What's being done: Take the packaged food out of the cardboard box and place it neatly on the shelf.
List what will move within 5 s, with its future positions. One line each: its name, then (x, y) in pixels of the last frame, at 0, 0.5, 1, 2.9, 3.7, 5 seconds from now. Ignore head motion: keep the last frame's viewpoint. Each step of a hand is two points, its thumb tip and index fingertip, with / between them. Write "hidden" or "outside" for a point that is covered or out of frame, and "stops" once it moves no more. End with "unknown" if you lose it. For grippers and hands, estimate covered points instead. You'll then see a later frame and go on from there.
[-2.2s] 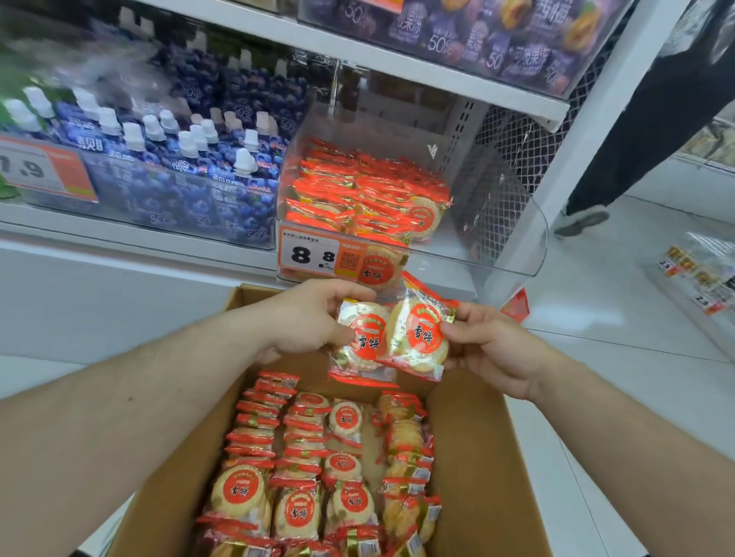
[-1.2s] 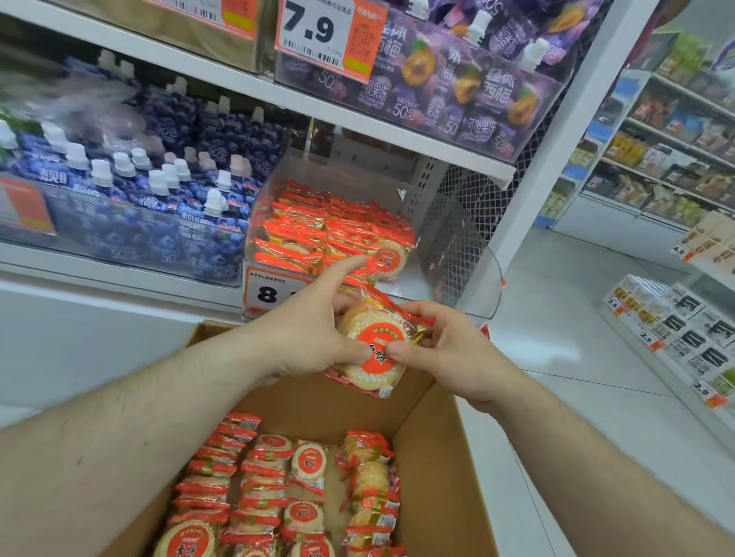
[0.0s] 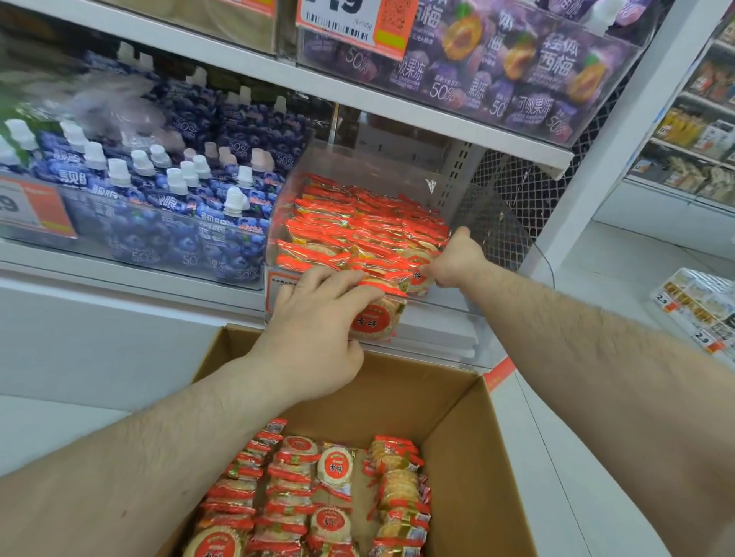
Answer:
red rice cracker packet: hidden hidden hidden (296, 419) (346, 394) hidden
red rice cracker packet: (330, 524) (330, 524) hidden (352, 507) (378, 395) (428, 285)
left hand: (358, 332)/(385, 279) (362, 329)/(386, 307) (301, 445)/(313, 430) (274, 440)/(308, 375) (344, 437)/(364, 356) (346, 353)/(378, 281)
right hand: (419, 269)/(454, 239) (458, 240)/(464, 208) (304, 504)/(310, 510) (372, 514)/(375, 517) (376, 431)/(384, 408) (422, 289)/(439, 278)

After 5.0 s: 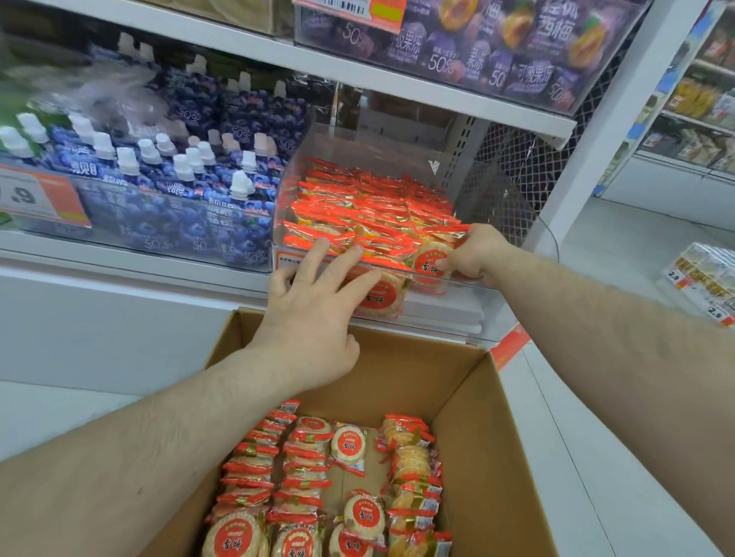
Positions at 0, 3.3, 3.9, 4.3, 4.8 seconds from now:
red rice cracker packet: hidden (297, 414) (368, 388) (377, 387) hidden
red rice cracker packet: hidden (353, 438) (393, 392) (394, 390) (452, 290)
left hand: (354, 328)/(383, 257) (283, 420)/(313, 381) (380, 417)/(392, 357) (375, 397)/(418, 341) (391, 337)/(417, 247)
right hand: (427, 267)/(444, 255) (330, 467)/(369, 433) (351, 451)/(398, 374) (395, 401)/(418, 318) (463, 308)/(471, 265)

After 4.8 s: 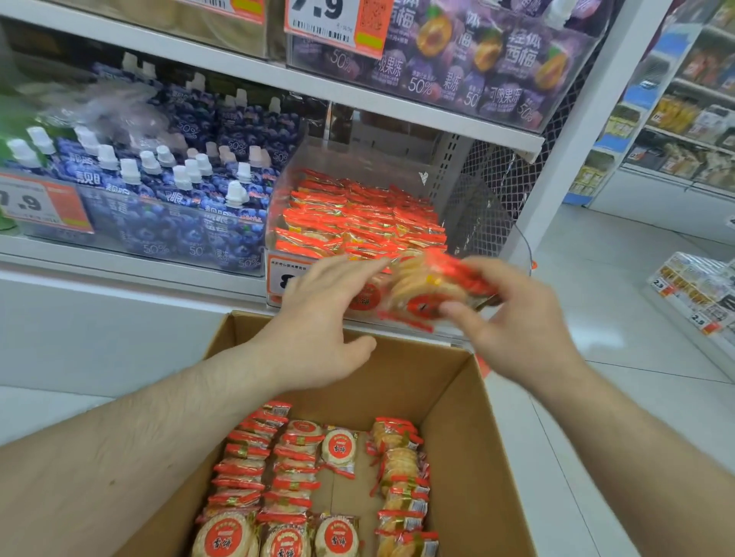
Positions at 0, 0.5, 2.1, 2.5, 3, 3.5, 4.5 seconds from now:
red rice cracker packet: (430, 292) (422, 283) (416, 283) stops
red rice cracker packet: (336, 536) (336, 536) (336, 536) (337, 515) (277, 470) (279, 450) (350, 420)
red rice cracker packet: outside outside outside outside outside outside (373, 417)
left hand: (373, 334)/(395, 251) (327, 336)/(368, 260) (293, 457)/(323, 403) (287, 452)/(320, 395) (275, 471)/(314, 431) (258, 447)/(309, 418) (348, 425)/(378, 356)
right hand: (439, 308)/(446, 269) (424, 282)/(437, 253) (330, 534)/(334, 510) (343, 519)/(348, 487) (330, 531)/(331, 524) outside (377, 411)/(388, 382)

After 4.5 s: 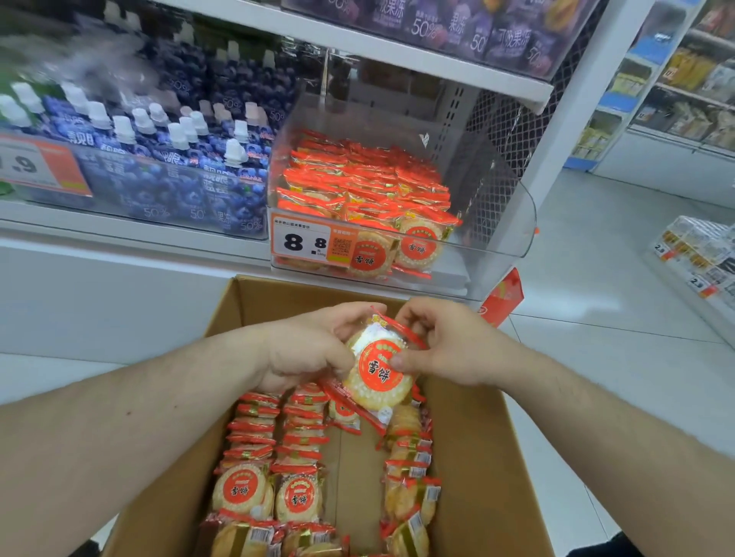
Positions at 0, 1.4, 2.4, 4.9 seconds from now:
red rice cracker packet: (380, 368) (446, 227) (421, 260) (423, 259)
left hand: (356, 377)/(383, 314) (352, 285)/(367, 214) (354, 290)/(373, 226) (320, 368)/(347, 372)
right hand: (384, 362)/(394, 336) (459, 220)/(449, 219) (419, 211)/(428, 240) (409, 463)/(406, 461)

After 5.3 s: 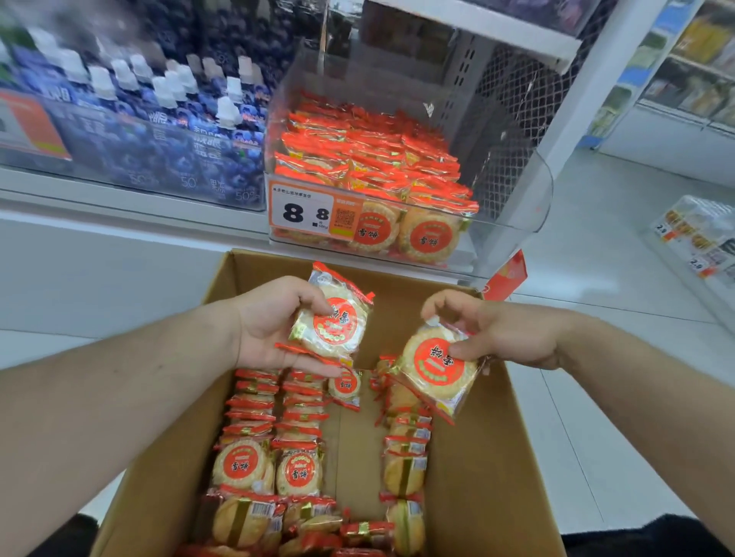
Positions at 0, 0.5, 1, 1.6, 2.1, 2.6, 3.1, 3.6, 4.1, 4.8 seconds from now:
red rice cracker packet: (333, 319) (367, 307) (370, 320) (377, 302) (362, 300) (399, 292) hidden hidden hidden hidden
red rice cracker packet: (438, 364) (458, 333) (456, 333) (424, 274) (403, 289) (417, 286) (486, 124) (454, 130) (455, 140) (457, 154)
left hand: (331, 321)/(353, 323) (358, 321)/(354, 291) (357, 320)/(380, 296) (362, 286)/(371, 259) (375, 283)/(386, 250) (417, 292)/(427, 232) (393, 214)/(396, 181) (383, 199)/(384, 191) (380, 200)/(382, 195) (374, 216)/(386, 188)
right hand: (442, 357)/(424, 327) (471, 329)/(457, 302) (466, 307)/(443, 292) (433, 288)/(446, 283) (411, 307)/(437, 313) (401, 309)/(411, 223) (511, 140)/(512, 107) (468, 140)/(460, 125) (468, 144)/(465, 149) (467, 157)/(462, 160)

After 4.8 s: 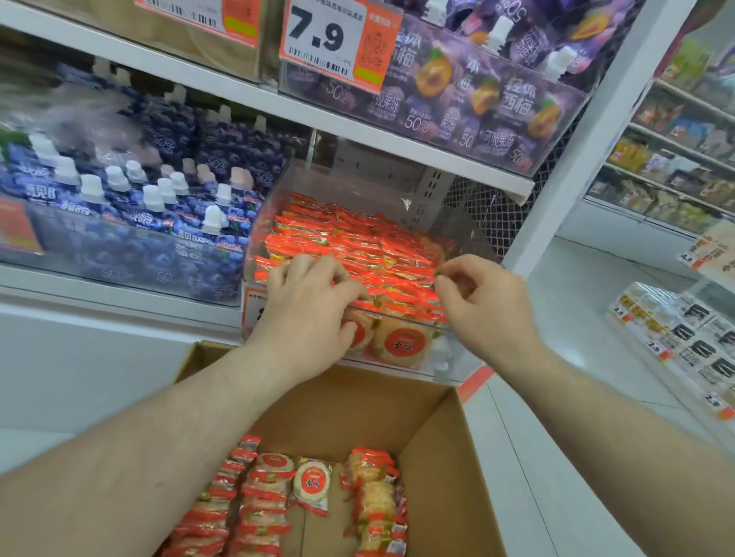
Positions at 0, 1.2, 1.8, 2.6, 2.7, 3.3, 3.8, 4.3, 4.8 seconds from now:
red rice cracker packet: hidden (325, 509) (285, 460) (301, 381) (304, 376) (329, 406) (330, 413) (330, 400) hidden
red rice cracker packet: outside outside outside (405, 432) (412, 426) (426, 411) (399, 411) (370, 416) (372, 433)
left hand: (351, 323)/(364, 297) (322, 546)/(336, 457) (298, 464)/(299, 455) (295, 382)/(308, 366) (297, 378)/(312, 365) (316, 413)/(345, 381) (345, 371)/(348, 363) (371, 432)/(372, 369) (363, 440)/(394, 325)
right hand: (441, 273)/(436, 275) (336, 506)/(344, 506) outside (455, 436)/(440, 428) (467, 427)/(452, 421) (457, 414)/(467, 412) (450, 431)/(436, 420) (407, 432)/(390, 429) (361, 467)/(381, 352)

